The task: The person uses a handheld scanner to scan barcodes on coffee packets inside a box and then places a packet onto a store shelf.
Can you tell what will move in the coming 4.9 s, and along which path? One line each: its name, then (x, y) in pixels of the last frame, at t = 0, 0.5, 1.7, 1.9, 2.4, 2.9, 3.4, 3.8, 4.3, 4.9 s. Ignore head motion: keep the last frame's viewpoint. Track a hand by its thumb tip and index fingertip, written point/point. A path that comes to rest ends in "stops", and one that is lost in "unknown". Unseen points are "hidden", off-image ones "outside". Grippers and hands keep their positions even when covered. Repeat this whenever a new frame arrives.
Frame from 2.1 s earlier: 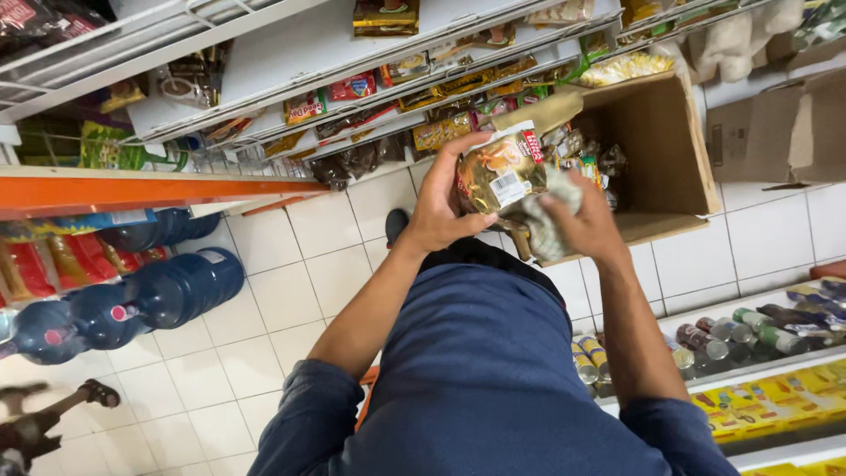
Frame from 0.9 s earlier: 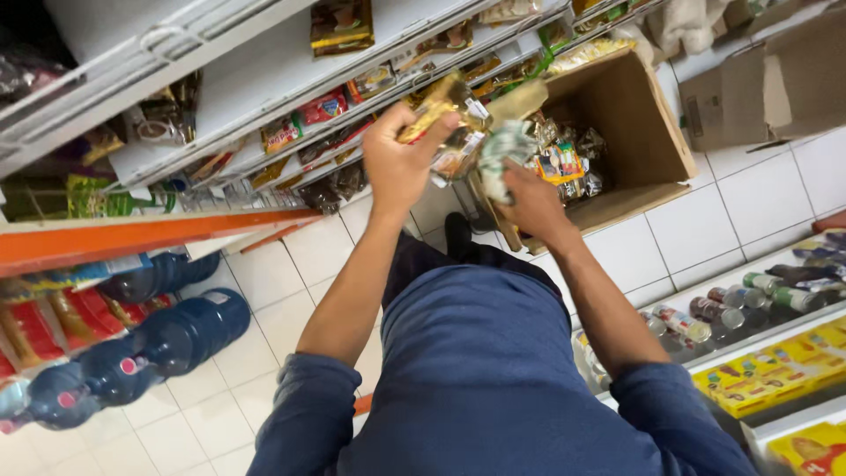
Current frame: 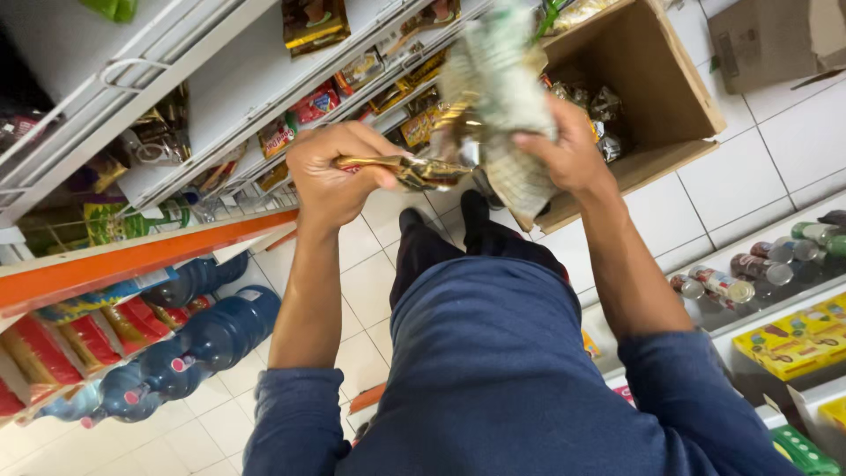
strip of gold Torabika coffee sachets: (430, 152) (378, 150) (449, 122) (459, 127) (490, 125) (419, 132) (342, 131) (318, 132) (286, 132) (261, 114)
green-and-white checked cloth: (508, 106) (510, 193) (534, 108) (541, 121) (569, 130) (515, 159) (427, 183) (387, 197) (384, 211) (253, 229)
left hand: (398, 175)/(384, 164) (314, 143)/(298, 140) (484, 188)/(440, 121) (500, 194)/(439, 118) (507, 182)/(451, 113) (385, 138)/(412, 119) (291, 137)/(320, 114) (268, 136)/(249, 106) (221, 132)/(206, 108) (220, 114)/(203, 89)
right hand: (509, 141)/(504, 107) (488, 187)/(490, 185) (493, 192)/(493, 166) (501, 196)/(497, 173) (504, 208)/(502, 187) (516, 208)/(512, 196) (471, 195)/(465, 181) (435, 150)/(421, 124) (435, 162)/(429, 152) (353, 187)/(340, 155)

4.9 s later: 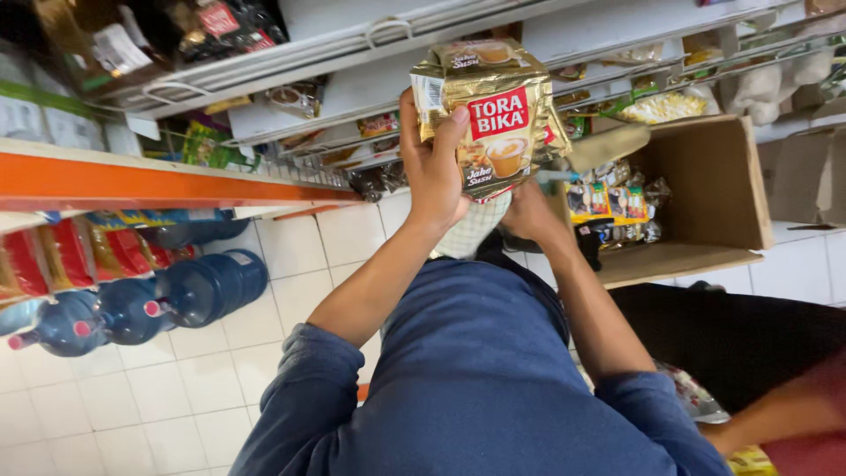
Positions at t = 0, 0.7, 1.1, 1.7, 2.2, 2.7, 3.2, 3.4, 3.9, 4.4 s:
strip of gold Torabika coffee sachets: (492, 122) (542, 146) (571, 188) (656, 231) (636, 227) (653, 233) (634, 226) (639, 238) (662, 278) (653, 285)
green-and-white checked cloth: (473, 225) (507, 206) (727, 221) (819, 255) (843, 256) stops
black handheld barcode scanner: (588, 246) (588, 246) (588, 246) (588, 246) (529, 261) (617, 270) (597, 251) (609, 265) (656, 302) (629, 317)
left hand: (460, 111)/(442, 84) (521, 127)/(516, 97) (557, 170)/(543, 129) (658, 213)/(650, 189) (636, 216)/(631, 202) (642, 227)/(640, 205) (628, 236)/(620, 239) (636, 237)/(617, 231) (655, 272)/(660, 251) (661, 257)/(658, 265)
right hand: (478, 203)/(479, 171) (526, 204)/(534, 168) (652, 237)/(661, 222) (659, 244)/(696, 228) (548, 284)/(579, 266) (651, 287)/(656, 267) (622, 270)/(628, 253) (646, 278)/(643, 265) (706, 322)/(702, 293) (658, 339)/(674, 312)

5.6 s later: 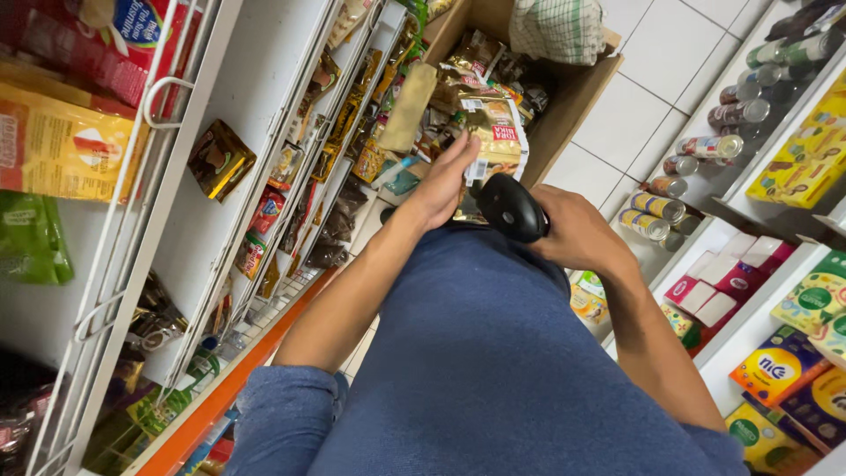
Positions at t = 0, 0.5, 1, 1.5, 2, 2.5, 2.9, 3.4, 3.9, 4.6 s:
strip of gold Torabika coffee sachets: (492, 143) (492, 141) (479, 176) (479, 171) (491, 156) (495, 143) (476, 133) (494, 147) (477, 161) (486, 127)
black handheld barcode scanner: (513, 208) (522, 191) (536, 178) (523, 186) (565, 153) (568, 137) (548, 146) (544, 134) (538, 128) (490, 186)
left hand: (475, 139)/(484, 127) (481, 159)/(480, 130) (480, 173)/(480, 151) (473, 182)/(477, 153) (477, 156)/(480, 144) (480, 147)/(475, 135) (471, 153)/(463, 152) (485, 181)/(467, 174) (453, 135)/(463, 117) (467, 136)/(463, 103)
right hand: (516, 237)/(515, 206) (513, 226)/(521, 190) (525, 211)/(525, 183) (519, 219)/(517, 190) (538, 165)/(544, 145) (527, 156)/(542, 135) (514, 157)/(521, 144) (521, 136)/(509, 131) (495, 159)/(503, 128) (489, 217)/(497, 192)

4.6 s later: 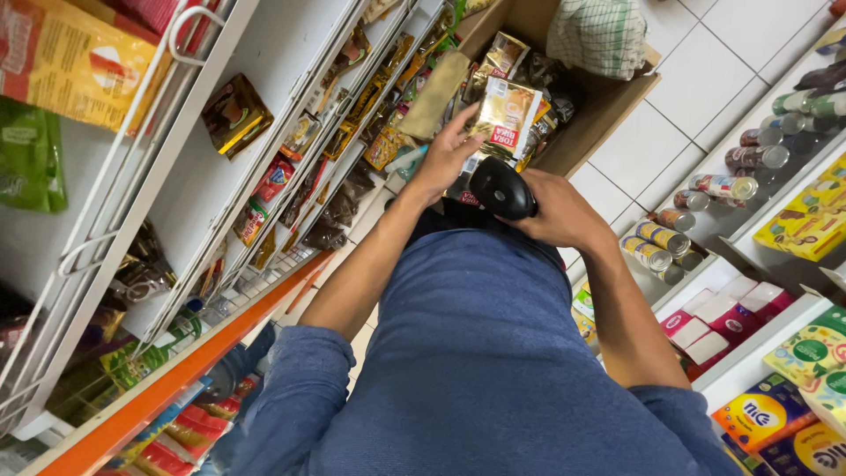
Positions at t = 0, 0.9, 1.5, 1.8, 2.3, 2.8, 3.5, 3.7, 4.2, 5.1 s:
strip of gold Torabika coffee sachets: (502, 130) (483, 170) (500, 149) (501, 131) (514, 136) (510, 171) (484, 148) (482, 148) (492, 146) (495, 152)
black handheld barcode scanner: (502, 189) (535, 167) (576, 128) (566, 135) (564, 153) (560, 145) (537, 141) (543, 138) (520, 180) (554, 135)
left hand: (482, 138)/(480, 105) (471, 174)/(482, 145) (482, 163)/(479, 120) (488, 152)/(487, 131) (492, 170)/(496, 149) (490, 179)/(479, 186) (489, 163)/(474, 123) (484, 173)/(467, 118) (481, 187)/(470, 114) (497, 159)/(483, 130)
right hand: (500, 220)/(509, 195) (526, 199)/(533, 170) (529, 146)/(545, 130) (522, 154)/(538, 128) (563, 142)/(540, 144) (530, 155)/(523, 149) (498, 168)/(516, 147) (522, 169)/(536, 140) (526, 219)/(521, 193) (514, 160)/(526, 140)

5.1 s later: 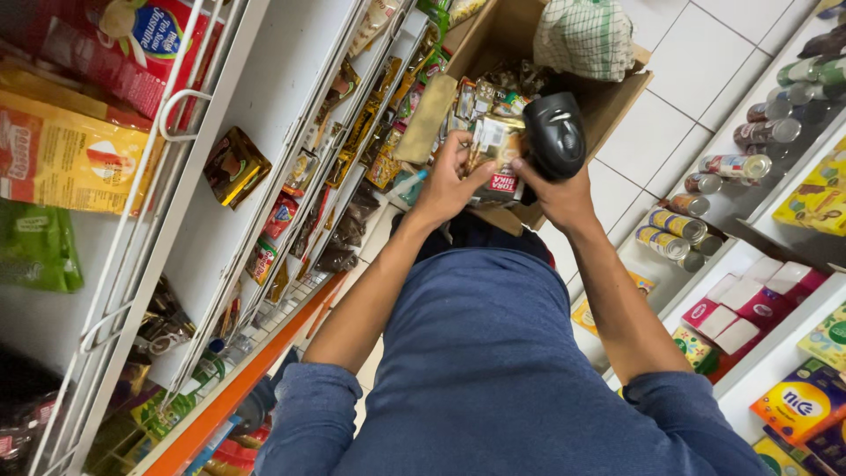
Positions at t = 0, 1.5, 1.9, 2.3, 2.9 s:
strip of gold Torabika coffee sachets: (494, 156) (519, 154) (522, 173) (497, 154) (493, 138)
black handheld barcode scanner: (554, 138) (556, 159) (571, 136) (558, 144) (523, 182)
left hand: (496, 164)/(482, 134) (491, 177)/(501, 164) (485, 202)/(490, 181) (496, 183)/(486, 144) (486, 182)/(463, 126)
right hand: (514, 164)/(525, 143) (560, 144)/(524, 154) (542, 158)/(534, 148) (511, 177)/(526, 139) (517, 216)/(519, 192)

